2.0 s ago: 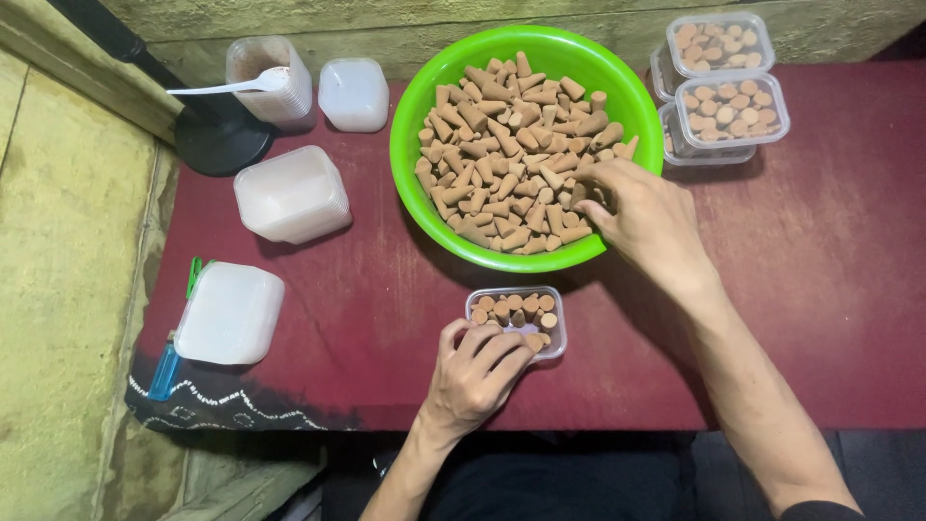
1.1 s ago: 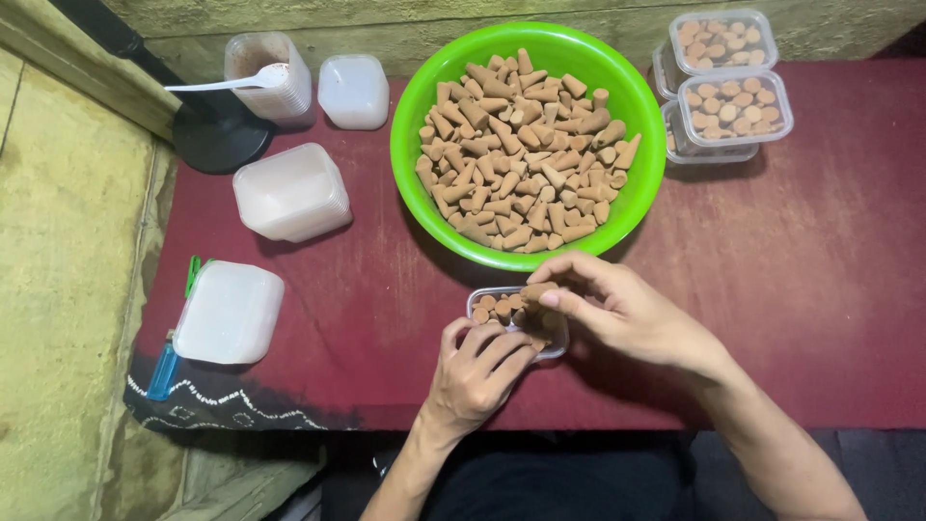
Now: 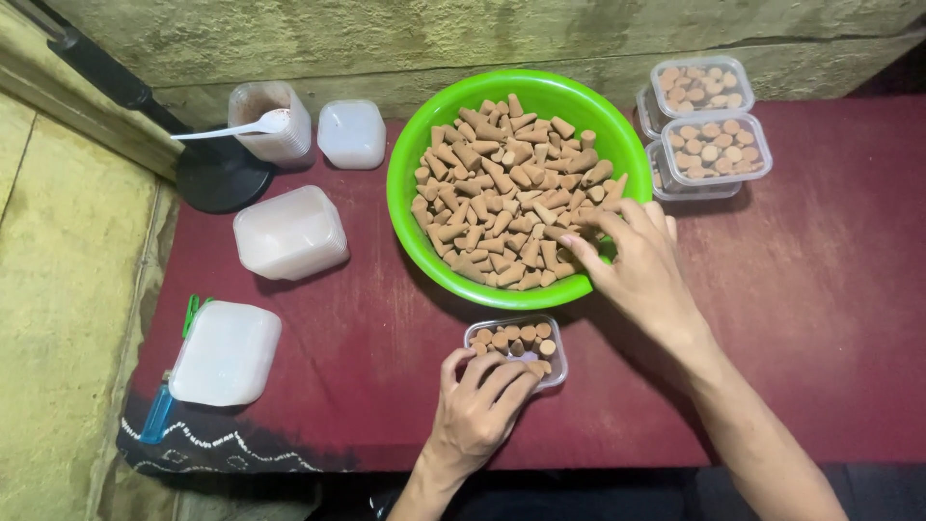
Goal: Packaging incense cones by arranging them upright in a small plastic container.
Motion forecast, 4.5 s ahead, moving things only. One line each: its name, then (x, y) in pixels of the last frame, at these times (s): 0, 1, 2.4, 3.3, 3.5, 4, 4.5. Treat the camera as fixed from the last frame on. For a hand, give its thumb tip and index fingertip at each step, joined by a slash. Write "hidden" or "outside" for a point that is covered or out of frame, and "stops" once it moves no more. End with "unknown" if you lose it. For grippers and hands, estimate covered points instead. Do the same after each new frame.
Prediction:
brown incense cone: hidden (462, 230) (528, 345) (521, 342) (521, 341) (517, 342) (511, 363)
left hand: (531, 377)/(534, 377) (534, 374)/(533, 367) (526, 372)/(529, 375) (527, 372)/(530, 370) (533, 373)/(527, 371) (531, 372)/(530, 370) (538, 375)/(497, 358)
right hand: (564, 244)/(579, 224) (458, 239)/(462, 226) (540, 356)/(541, 354) (546, 357)/(529, 347) (548, 356)/(520, 345) (537, 364)/(521, 354) (544, 373)/(508, 363)

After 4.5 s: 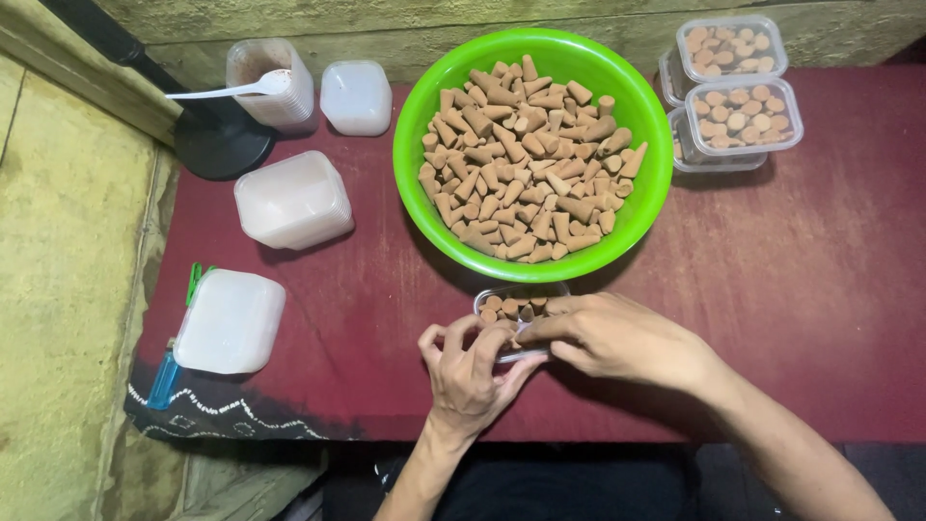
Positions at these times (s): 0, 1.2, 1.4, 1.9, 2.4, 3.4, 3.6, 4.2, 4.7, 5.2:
thick brown incense cone: (576, 207) (576, 207) (576, 207) (576, 207) (576, 207) (570, 208) (538, 329) (554, 333) hidden hidden
left hand: (547, 350)/(505, 332) (540, 346)/(524, 339) (539, 348)/(525, 339) (540, 348)/(532, 337) (537, 350)/(538, 336) (537, 345)/(535, 339) (539, 346)/(534, 336) (534, 343)/(536, 333) (539, 344)/(532, 338) (543, 348)/(518, 330)
right hand: (553, 348)/(516, 338) (551, 335)/(535, 327) (559, 341)/(540, 327) (559, 339)/(537, 326) (558, 335)/(550, 337) (583, 232)/(588, 201) (550, 323)/(544, 310) (564, 344)/(559, 325) (535, 338)/(516, 310) (543, 335)/(527, 317)

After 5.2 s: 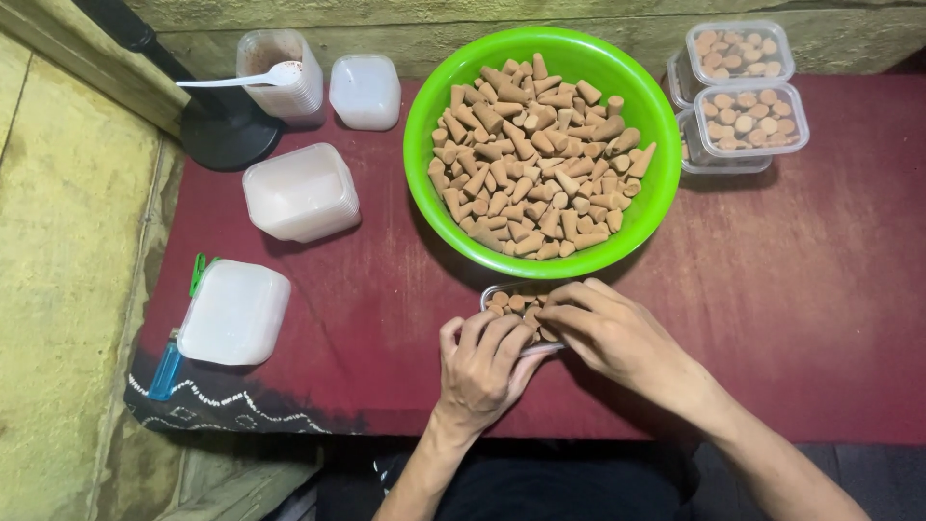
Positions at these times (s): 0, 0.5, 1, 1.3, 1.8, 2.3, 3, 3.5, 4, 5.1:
long tan incense cone: (641, 161) (641, 161) (641, 161) (641, 161) (641, 161) (641, 161) (645, 160) (630, 162) (599, 196) (525, 327)
left hand: (553, 344)/(529, 325) (558, 350)/(526, 325) (555, 346)/(528, 326) (554, 342)/(536, 332) (557, 345)/(543, 325) (560, 347)/(543, 327) (562, 346)/(545, 325) (559, 347)/(545, 325) (557, 349)/(549, 318) (547, 348)/(537, 339)
right hand: (553, 331)/(537, 313) (554, 336)/(540, 313) (550, 335)/(546, 317) (551, 335)/(546, 315) (555, 337)/(548, 315) (584, 301)/(571, 286) (653, 170)/(660, 132) (632, 173)/(636, 161) (592, 217)/(601, 196) (540, 333)/(534, 323)

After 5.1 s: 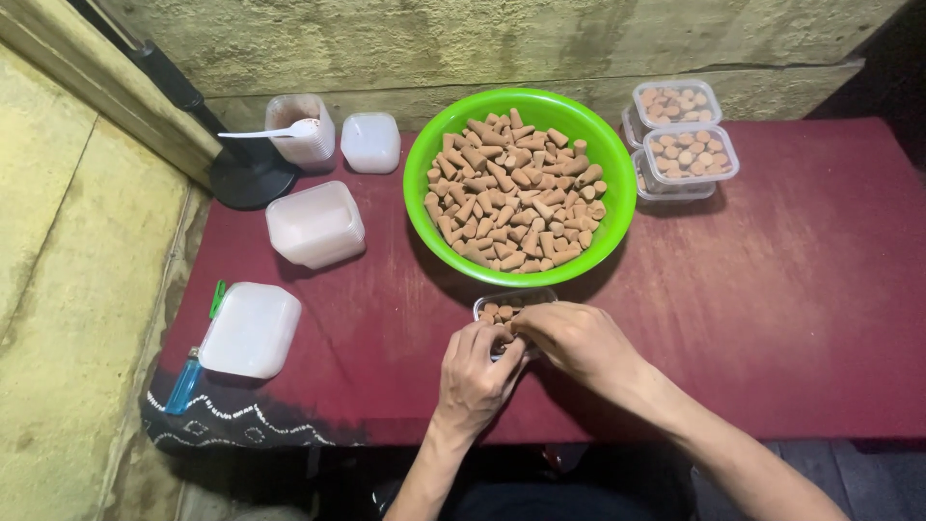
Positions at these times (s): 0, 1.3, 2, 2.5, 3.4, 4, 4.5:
left hand: (529, 346)/(520, 339) (502, 354)/(496, 334) (510, 348)/(494, 334) (491, 337)/(488, 333) (498, 333)/(490, 338) (506, 346)/(500, 338) (499, 334)/(506, 300)

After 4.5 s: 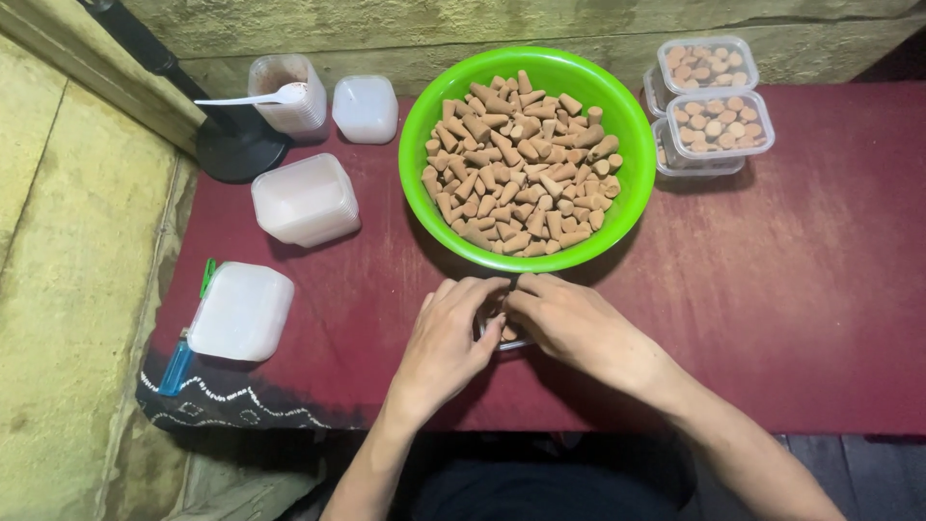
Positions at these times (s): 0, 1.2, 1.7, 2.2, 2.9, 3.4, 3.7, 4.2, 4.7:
left hand: (501, 324)/(509, 286) (484, 305)/(484, 278) (487, 306)/(491, 283) (488, 307)/(492, 290) (508, 321)/(512, 306) (508, 323)/(514, 313) (507, 323)/(511, 306) (513, 319)/(519, 311) (504, 327)/(511, 303)
right hand: (512, 319)/(512, 318) (515, 325)/(523, 327) (517, 322)/(522, 325) (506, 315)/(516, 324) (538, 304)/(534, 297) (526, 326)/(529, 319) (522, 323)/(510, 307) (530, 323)/(526, 318) (522, 327)/(519, 315)

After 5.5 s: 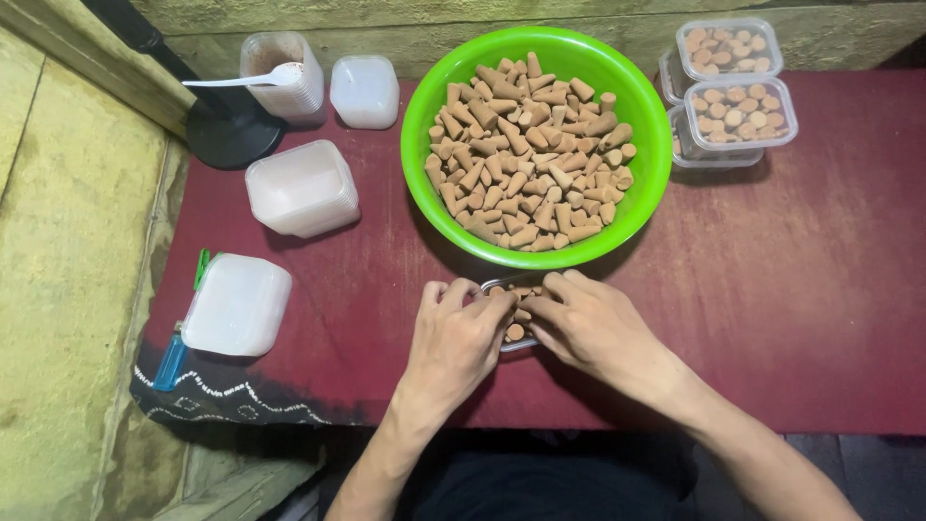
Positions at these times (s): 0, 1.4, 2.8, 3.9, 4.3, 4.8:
small clear plastic container: (525, 313) (524, 313) (530, 313) (528, 316) (530, 331) (533, 336)
left hand: (504, 314)/(514, 301) (511, 314)/(518, 290) (539, 378)/(503, 271) (523, 358)/(493, 272) (524, 377)/(494, 274) (530, 388)/(501, 279)
right hand: (529, 324)/(533, 314) (537, 322)/(534, 320) (567, 334)/(559, 294) (533, 358)/(543, 283) (537, 374)/(550, 276) (544, 379)/(553, 279)

